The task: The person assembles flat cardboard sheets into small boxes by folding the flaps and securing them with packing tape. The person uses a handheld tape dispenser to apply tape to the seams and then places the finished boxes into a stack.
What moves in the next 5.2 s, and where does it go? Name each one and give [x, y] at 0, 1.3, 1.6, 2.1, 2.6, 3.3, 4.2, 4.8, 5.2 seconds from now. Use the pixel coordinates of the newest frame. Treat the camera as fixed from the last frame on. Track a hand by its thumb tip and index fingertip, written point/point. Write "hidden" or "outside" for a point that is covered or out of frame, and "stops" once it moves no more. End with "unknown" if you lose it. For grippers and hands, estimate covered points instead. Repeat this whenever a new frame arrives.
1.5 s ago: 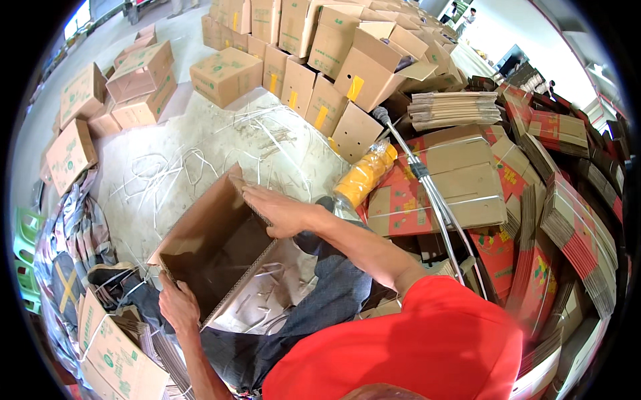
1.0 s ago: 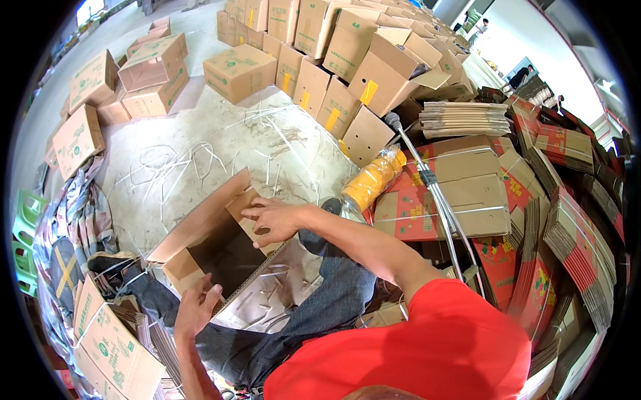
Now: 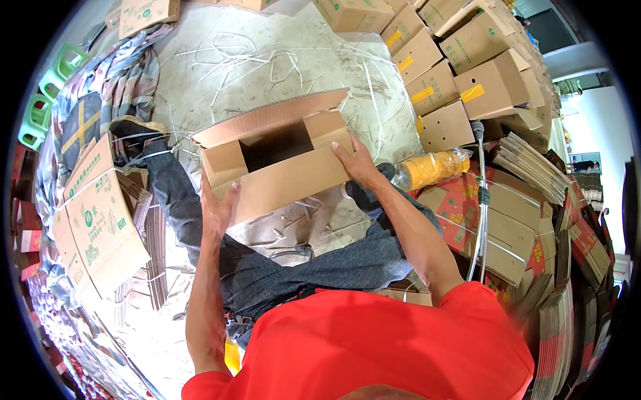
brown cardboard box: [277, 158] [271, 171] [267, 173] [268, 175] [264, 175] [267, 173] [266, 170] [262, 177] [267, 176]
blue and orange tape dispenser: hidden hidden hidden hidden hidden hidden [238, 184] [288, 153] [296, 153]
left hand: [230, 186]/[203, 167] [294, 156]/[309, 139] [286, 159]/[302, 142] [284, 163]/[296, 141] [183, 258]/[176, 256] [213, 270]/[203, 274] [250, 203]/[223, 167] [297, 171]/[291, 129] [299, 172]/[294, 130]
right hand: [330, 149]/[332, 139] [327, 165]/[334, 139] [325, 170]/[333, 147] [323, 151]/[320, 149] [325, 150]/[320, 151] [329, 145]/[321, 150] [327, 146]/[320, 152] [331, 144]/[333, 140] [324, 142]/[311, 151]

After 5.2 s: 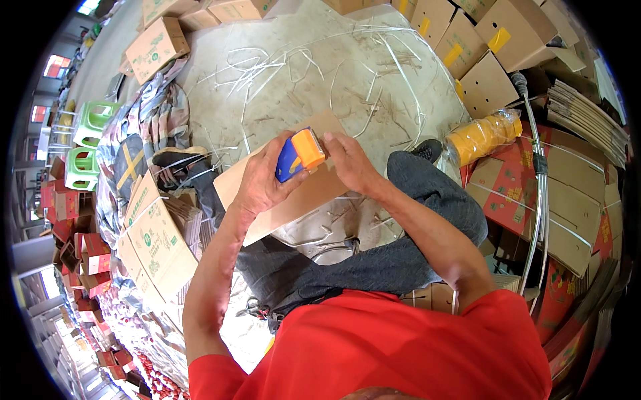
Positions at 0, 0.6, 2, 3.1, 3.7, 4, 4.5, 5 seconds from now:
brown cardboard box: [285, 180] [282, 180] [294, 178] [294, 178] [300, 180] [286, 182] [281, 182] [291, 172]
blue and orange tape dispenser: [298, 156] [304, 154] [303, 166] [305, 162] [308, 162] [306, 162] [255, 189] [223, 217]
left hand: [306, 173]/[290, 133] [309, 172]/[294, 132] [295, 182]/[311, 145] [296, 179]/[311, 147] [308, 168]/[309, 161] [311, 167]/[308, 159] [257, 191]/[264, 181] [225, 233]/[227, 202]
right hand: [326, 137]/[321, 148] [328, 134]/[316, 151] [384, 126]/[389, 140] [336, 115]/[326, 109] [353, 137]/[363, 132] [341, 130]/[343, 137] [343, 136]/[347, 142] [360, 119]/[360, 124]

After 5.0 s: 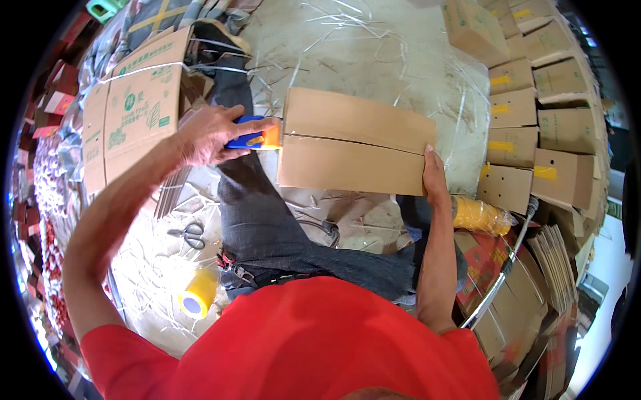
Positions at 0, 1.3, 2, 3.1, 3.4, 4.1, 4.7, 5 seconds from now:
brown cardboard box: [356, 142] [381, 146] [393, 154] [396, 145] [405, 143] [420, 156] [418, 144] [415, 162]
blue and orange tape dispenser: [255, 133] [301, 150] [318, 164] [320, 139] [291, 128] [214, 234] stops
left hand: [241, 149]/[277, 122] [300, 157]/[318, 143] [320, 167]/[315, 160] [324, 140]/[307, 127] [289, 138]/[270, 109] [222, 221]/[208, 215] [328, 131]/[321, 117] [342, 144]/[330, 134]
right hand: [427, 144]/[417, 144] [467, 147]/[479, 147] [463, 154]/[478, 152] [465, 146]/[480, 148] [476, 150]/[485, 152] [484, 177]/[493, 179] [482, 169]/[488, 172] [479, 174]/[484, 176]

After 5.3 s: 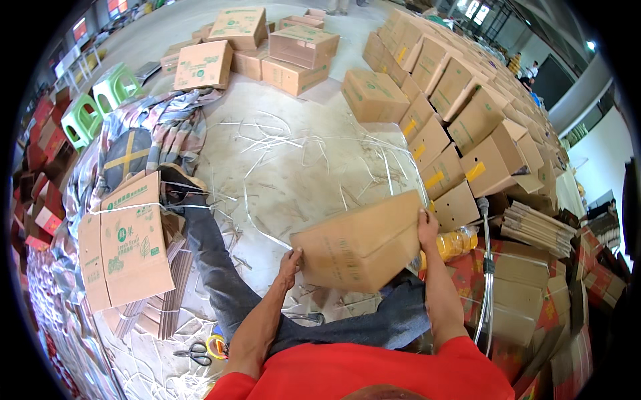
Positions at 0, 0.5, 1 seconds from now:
brown cardboard box: [359, 243] [339, 251] outside
left hand: [300, 249]/[298, 248] [305, 207]/[304, 196] [291, 49]/[263, 31]

